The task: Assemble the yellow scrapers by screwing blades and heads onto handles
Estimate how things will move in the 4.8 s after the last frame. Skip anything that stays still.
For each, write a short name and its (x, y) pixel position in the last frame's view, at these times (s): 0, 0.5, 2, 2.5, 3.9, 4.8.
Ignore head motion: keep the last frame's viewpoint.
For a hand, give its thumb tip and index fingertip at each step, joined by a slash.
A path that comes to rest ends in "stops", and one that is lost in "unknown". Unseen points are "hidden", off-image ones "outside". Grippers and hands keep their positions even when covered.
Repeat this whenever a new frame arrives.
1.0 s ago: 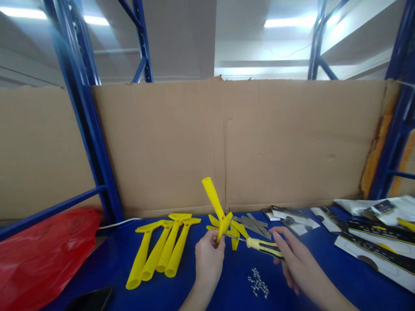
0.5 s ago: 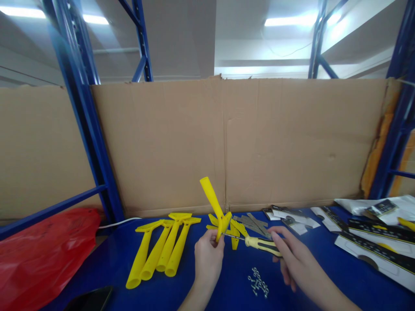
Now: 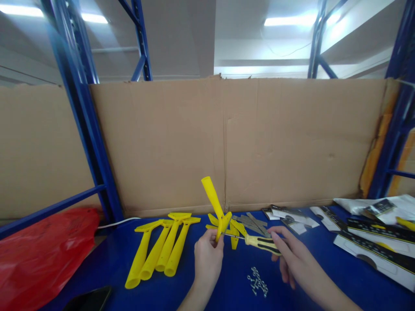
right hand: (268, 234)/(266, 230) (268, 236)/(267, 225) (269, 235)/(265, 226) (270, 233)/(266, 228) (268, 239)/(265, 235) (263, 247)/(260, 243)

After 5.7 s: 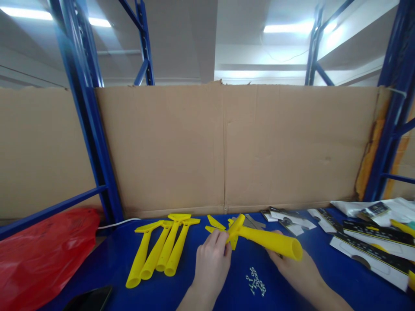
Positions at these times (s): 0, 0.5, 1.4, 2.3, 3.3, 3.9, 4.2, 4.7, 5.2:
yellow scraper with blade: (261, 238) (267, 255) (260, 248) (251, 248) (248, 257) (245, 263) (247, 260) (250, 257) (251, 253)
left hand: (221, 240)/(228, 241) (221, 239)/(227, 242) (244, 278)/(250, 274) (232, 234)/(233, 238) (232, 233)/(231, 234) (231, 240)/(224, 239) (231, 238)/(232, 240) (228, 238)/(237, 237) (231, 249)/(241, 229)
right hand: (271, 244)/(266, 241) (271, 225)/(268, 237) (255, 251)/(252, 238) (255, 259)/(247, 242) (253, 269)/(241, 250) (255, 275)/(239, 258) (257, 273)/(242, 256) (256, 269)/(244, 252) (254, 264)/(244, 249)

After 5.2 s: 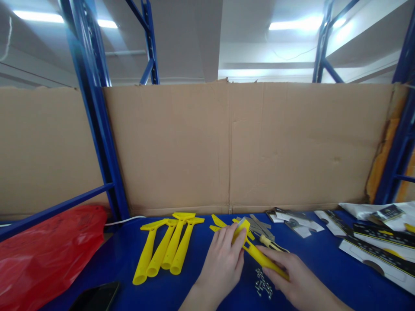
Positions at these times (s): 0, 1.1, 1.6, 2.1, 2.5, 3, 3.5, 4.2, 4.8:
yellow scraper with blade: (257, 254) (234, 219) (222, 214) (221, 216) (226, 218) (241, 226) (241, 227) (243, 226) (239, 227)
left hand: (236, 249)/(247, 230) (229, 235)/(232, 230) (241, 236)/(237, 237) (243, 237)/(239, 238) (249, 240)/(245, 241) (265, 253)/(262, 254) (266, 254)/(262, 256) (267, 256)/(262, 256) (266, 263)/(259, 256)
right hand: (261, 265)/(249, 250) (268, 283)/(270, 289) (273, 279)/(269, 290) (275, 280)/(270, 288) (264, 259)/(264, 271) (260, 252)/(258, 263) (259, 255)/(256, 260) (262, 251)/(259, 262) (260, 253)/(260, 252)

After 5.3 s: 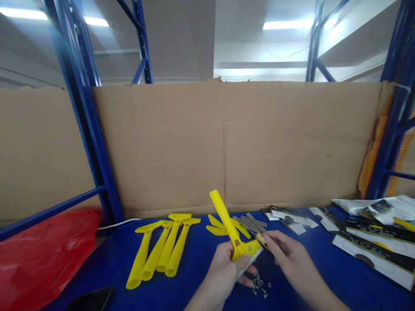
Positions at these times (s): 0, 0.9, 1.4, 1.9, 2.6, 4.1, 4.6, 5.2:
yellow scraper with blade: (229, 226) (202, 219) (204, 218) (209, 216) stops
left hand: (256, 252)/(248, 246) (223, 236)/(222, 232) (224, 237)/(223, 232) (227, 239)/(223, 234) (219, 238)/(219, 233) (214, 238)/(217, 233) stops
right hand: (264, 237)/(259, 240) (268, 242)/(262, 236) (266, 245)/(259, 241) (271, 240)/(267, 224) (268, 233)/(266, 230) (261, 244)/(263, 229) (265, 239)/(265, 229) (266, 237)/(263, 233)

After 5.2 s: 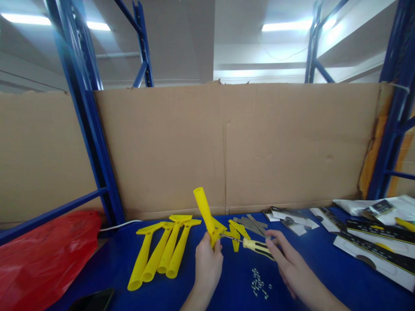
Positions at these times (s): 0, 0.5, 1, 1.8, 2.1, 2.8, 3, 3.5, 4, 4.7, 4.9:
yellow scraper with blade: (207, 216) (207, 216) (208, 216) (209, 216) (211, 216) (209, 216) (209, 216) (213, 216) (213, 215) (212, 215) (216, 214)
yellow and black screwdriver: (259, 248) (259, 245) (259, 245) (260, 249) (262, 247) (260, 245) (259, 247) (260, 248) (260, 249) (264, 239) (267, 236)
right hand: (267, 238)/(264, 234) (265, 241)/(266, 227) (265, 244)/(268, 224) (267, 237)/(268, 229) (269, 232)/(268, 231) (265, 242)/(266, 227) (264, 241)/(264, 233) (263, 249)/(262, 238) (262, 240)/(261, 247) (267, 235)/(265, 235) (271, 234)/(269, 232)

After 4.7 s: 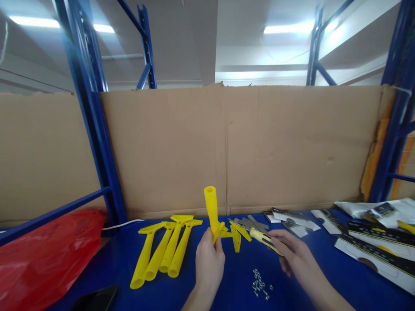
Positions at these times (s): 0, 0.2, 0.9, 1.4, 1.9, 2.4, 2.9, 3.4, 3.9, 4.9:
yellow scraper with blade: (213, 215) (217, 214) (223, 206) (228, 206) (218, 214) (248, 246) (272, 210) (286, 224) (287, 235) (291, 241)
yellow and black screwdriver: (265, 239) (268, 236) (267, 238) (267, 245) (265, 251) (267, 261) stops
yellow scraper handle: (182, 248) (182, 248) (182, 248) (182, 248) (182, 248) (182, 248) (182, 248) (187, 228) (190, 226) (206, 241)
left hand: (218, 234)/(220, 229) (215, 238)/(217, 232) (216, 223)/(212, 224) (221, 220)/(217, 224) (209, 216)/(206, 229) (226, 221)/(227, 235) (202, 226)/(202, 226) (187, 239)/(191, 229) (185, 241)/(189, 225) (210, 220)/(209, 221)
right hand: (268, 236)/(266, 236) (272, 235)/(270, 233) (273, 236)/(269, 232) (272, 243)/(267, 235) (270, 248)/(265, 240) (263, 258)/(254, 241) (282, 231)/(280, 216) (297, 236)/(288, 227) (295, 242)/(289, 234) (268, 261)/(256, 246)

